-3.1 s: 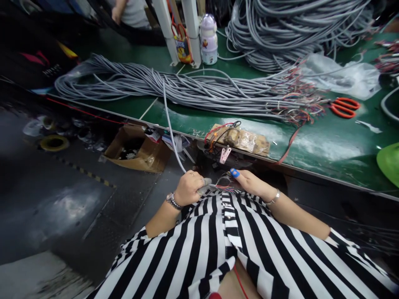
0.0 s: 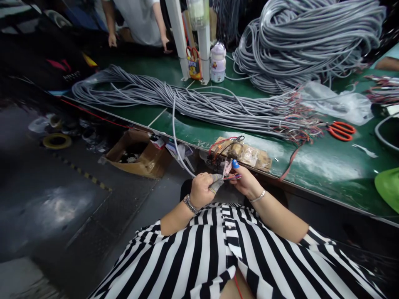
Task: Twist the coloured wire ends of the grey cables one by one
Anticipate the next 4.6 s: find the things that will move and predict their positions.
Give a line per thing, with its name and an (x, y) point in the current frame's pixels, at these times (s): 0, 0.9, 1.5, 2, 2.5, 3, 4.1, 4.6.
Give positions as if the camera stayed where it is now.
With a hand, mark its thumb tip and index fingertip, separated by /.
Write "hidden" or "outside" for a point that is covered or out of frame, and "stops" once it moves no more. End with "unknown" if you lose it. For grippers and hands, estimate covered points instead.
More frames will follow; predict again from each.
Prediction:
left hand: (222, 182)/(223, 179) (220, 191)/(220, 188) (219, 192)/(220, 188) (219, 191)/(221, 188) (218, 191)/(220, 187) (214, 201)/(215, 195) (204, 203)/(207, 200) (199, 198)/(202, 197)
right hand: (233, 161)/(228, 171) (239, 164)/(228, 172) (239, 175)/(236, 180) (247, 140)/(240, 134) (242, 137)/(240, 134) (245, 138)/(243, 132) (260, 166)/(262, 176) (236, 135)/(240, 138)

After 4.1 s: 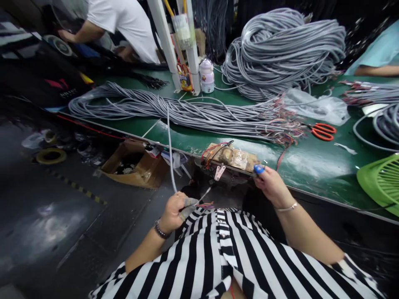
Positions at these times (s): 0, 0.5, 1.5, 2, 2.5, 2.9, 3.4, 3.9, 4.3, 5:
grey cable with coloured wire ends: (171, 158) (168, 159) (162, 146) (162, 142) (162, 141) (162, 144) (166, 149) (172, 155) stops
left hand: (196, 208)/(199, 205) (192, 204)/(195, 202) (193, 187)/(196, 187) (190, 185)/(194, 183) (191, 185)/(196, 184) (190, 187)/(194, 188) (194, 189)/(198, 189) (210, 199)/(212, 194) (212, 205)/(213, 198) (210, 203)/(212, 198)
right hand: (247, 168)/(251, 178) (226, 141)/(230, 143) (229, 129)/(228, 130) (229, 128)/(230, 130) (228, 137)/(229, 138) (227, 140)/(229, 141) (228, 139)/(230, 139) (251, 186)/(247, 184) (230, 188)/(230, 194) (218, 201)/(222, 204)

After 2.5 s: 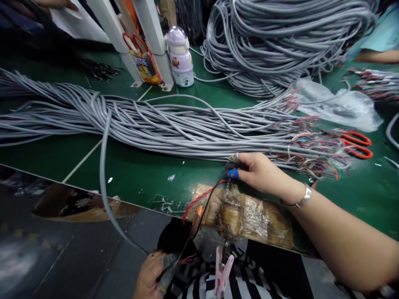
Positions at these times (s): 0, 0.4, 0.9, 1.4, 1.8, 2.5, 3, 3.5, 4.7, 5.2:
grey cable with coloured wire ends: (103, 189) (105, 195) (106, 221) (98, 277) (94, 298) (106, 277) (81, 287) (89, 264) (92, 244) outside
pink clothes peg: (223, 272) (223, 272) (223, 272) (223, 272) (223, 272) (223, 272) (223, 272) (222, 272) (221, 261) (223, 263)
left hand: (170, 271)/(179, 264) (168, 277)/(177, 275) outside outside outside outside outside outside outside/(211, 283) outside
right hand: (229, 175)/(231, 174) (227, 178)/(230, 177) (232, 184)/(232, 177) outside outside outside (253, 296)/outside (227, 267)/(228, 261) (236, 258)/(224, 263) (243, 264)/(229, 273)

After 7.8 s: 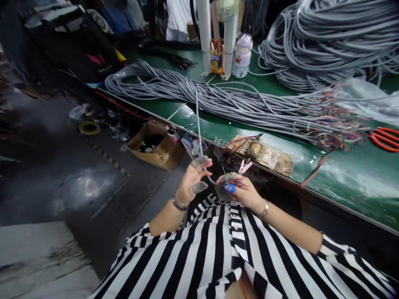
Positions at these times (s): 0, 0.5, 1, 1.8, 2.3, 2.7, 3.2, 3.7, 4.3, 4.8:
left hand: (209, 187)/(207, 160) (230, 177)/(224, 181) (224, 179)/(227, 169) (231, 175)/(228, 174) (227, 181)/(231, 162) (231, 171)/(221, 177) (230, 177)/(233, 166) (213, 152)/(210, 160) (228, 188)/(228, 184) (221, 180)/(217, 173)
right hand: (225, 186)/(219, 183) (226, 185)/(223, 184) (228, 187)/(223, 185) (232, 189)/(227, 185) (232, 188)/(227, 185) (232, 188)/(227, 187) (233, 188)/(228, 185) (232, 188)/(227, 186) (242, 186)/(240, 183) (256, 166)/(252, 177)

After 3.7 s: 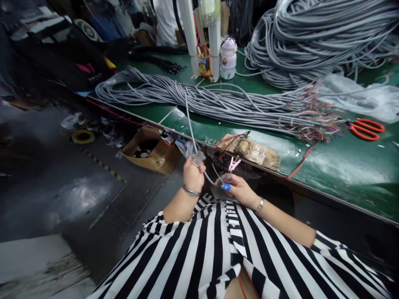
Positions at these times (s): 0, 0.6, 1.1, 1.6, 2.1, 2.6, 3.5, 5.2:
grey cable with coloured wire ends: (192, 135) (191, 141) (190, 135) (185, 130) (185, 133) (186, 132) (187, 142) (180, 144)
left hand: (202, 152)/(200, 160) (218, 185)/(219, 181) (211, 179)/(208, 172) (221, 175)/(222, 170) (225, 176)/(227, 172) (226, 178)/(229, 174) (206, 181)/(211, 176) (256, 92)/(252, 94)
right hand: (222, 185)/(218, 184) (232, 183)/(231, 180) (243, 162)/(242, 174) (238, 158)/(234, 168) (237, 158)/(229, 165) (243, 157)/(233, 168) (231, 180)/(231, 181) (281, 148)/(275, 149)

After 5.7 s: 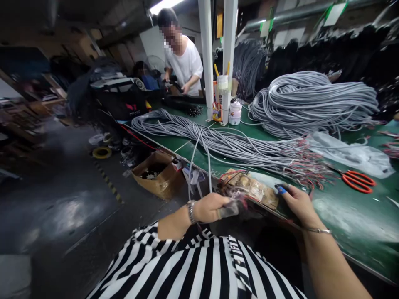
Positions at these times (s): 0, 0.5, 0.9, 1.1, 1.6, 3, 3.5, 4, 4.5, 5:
grey cable with coloured wire ends: (209, 170) (195, 175) (197, 175) (197, 175) (197, 173) (200, 174) (200, 177) (200, 176) (198, 178) (196, 174)
left hand: (234, 214)/(237, 217) (218, 210)/(216, 218) (222, 217)/(219, 224) (222, 215)/(221, 221) (221, 217)/(221, 221) (204, 215)/(207, 217) (224, 230)/(227, 228) (228, 226)/(231, 225) (222, 233)/(225, 232) (214, 206)/(215, 204)
right hand: (278, 189)/(275, 188) (268, 196)/(265, 194) (244, 219)/(244, 213) (236, 222)/(236, 208) (235, 211)/(233, 214) (217, 216)/(212, 201) (257, 209)/(258, 218) (255, 226)/(248, 223) (232, 235)/(236, 239) (250, 210)/(251, 221)

